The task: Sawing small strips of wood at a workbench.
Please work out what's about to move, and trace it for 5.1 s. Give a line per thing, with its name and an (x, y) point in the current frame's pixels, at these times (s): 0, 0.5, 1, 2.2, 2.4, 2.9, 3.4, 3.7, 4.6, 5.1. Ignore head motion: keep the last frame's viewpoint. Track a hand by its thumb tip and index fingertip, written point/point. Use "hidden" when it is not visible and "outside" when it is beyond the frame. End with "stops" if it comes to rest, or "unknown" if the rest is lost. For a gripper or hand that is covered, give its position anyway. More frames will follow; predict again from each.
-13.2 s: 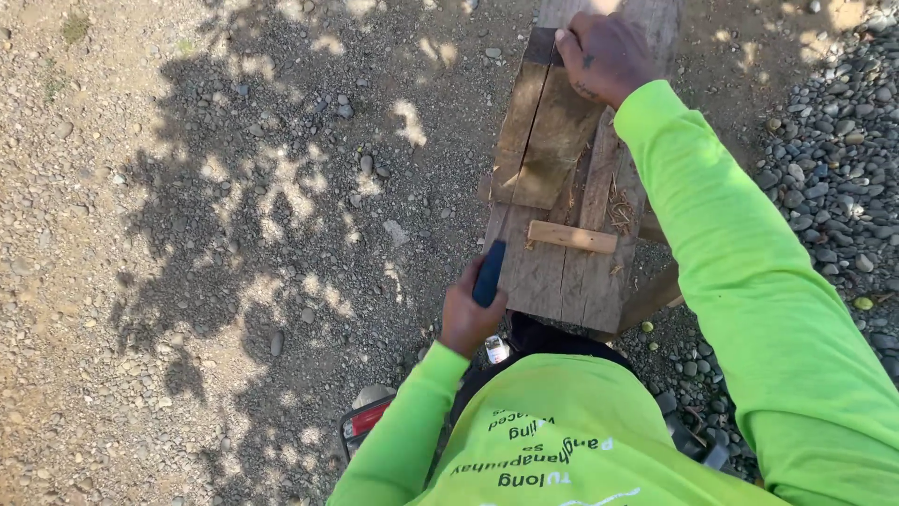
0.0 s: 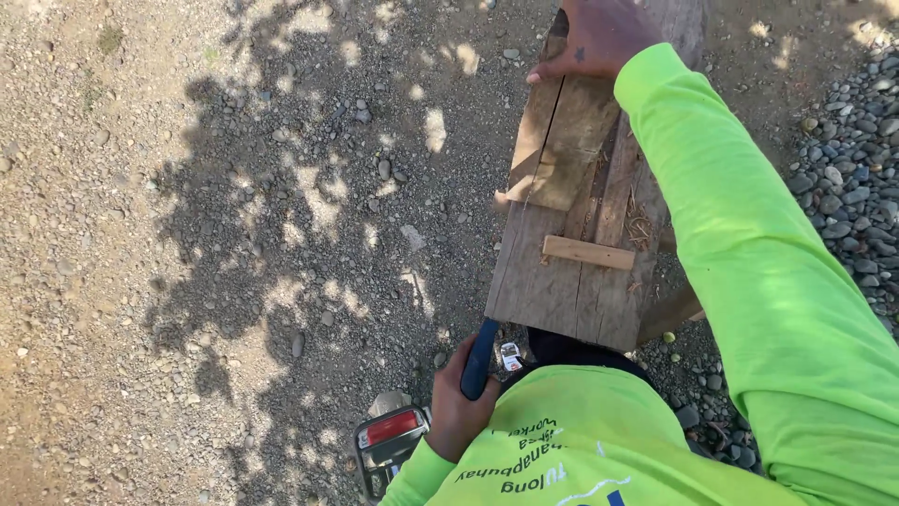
hand saw with blue handle: (482, 344) (531, 175) (511, 251) (508, 254) (473, 352) (531, 166) (523, 207) (472, 362) (512, 237) (489, 277)
left hand: (492, 379)/(479, 337) (542, 201)/(530, 184) (520, 279)/(505, 245) (517, 284)/(502, 250) (482, 381)/(467, 345) (545, 189)/(534, 177) (532, 239)/(519, 211) (484, 390)/(470, 351) (523, 268)/(509, 236) (495, 310)/(484, 273)
right hand: (534, 85)/(556, 7) (537, 84)/(574, 20) (537, 79)/(572, 20) (537, 80)/(581, 18) (534, 81)/(579, 21) (530, 96)/(569, 33) (529, 96)/(572, 31) (532, 86)/(579, 27) stops

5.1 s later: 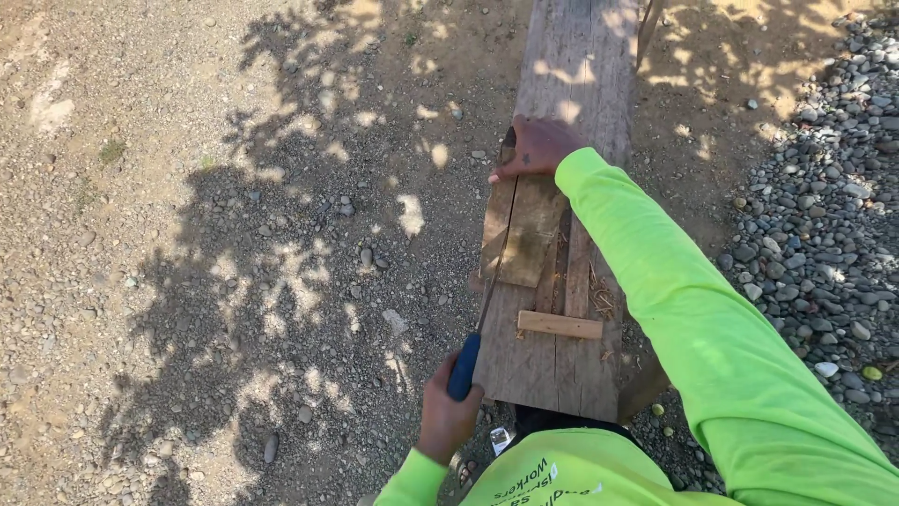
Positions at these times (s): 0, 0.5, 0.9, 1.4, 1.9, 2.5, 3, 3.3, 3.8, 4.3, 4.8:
hand saw with blue handle: (468, 354) (488, 293) (460, 422) (486, 297) (491, 306) (481, 331) (500, 284) (468, 442) (487, 285) (480, 351) (489, 322)
left hand: (476, 387)/(462, 351) (500, 318)/(487, 286) (473, 458)/(454, 418) (495, 321)/(484, 291) (501, 333)/(486, 304) (489, 362)/(477, 332) (512, 308)/(496, 279) (484, 466)/(468, 421) (496, 312)/(485, 286) (491, 383)/(476, 347) (497, 357)/(484, 326)
right hand: (493, 186)/(525, 141) (496, 178)/(523, 131) (498, 176)/(524, 132) (493, 174)/(529, 135) (495, 157)/(539, 135) (489, 162)/(529, 141) unknown

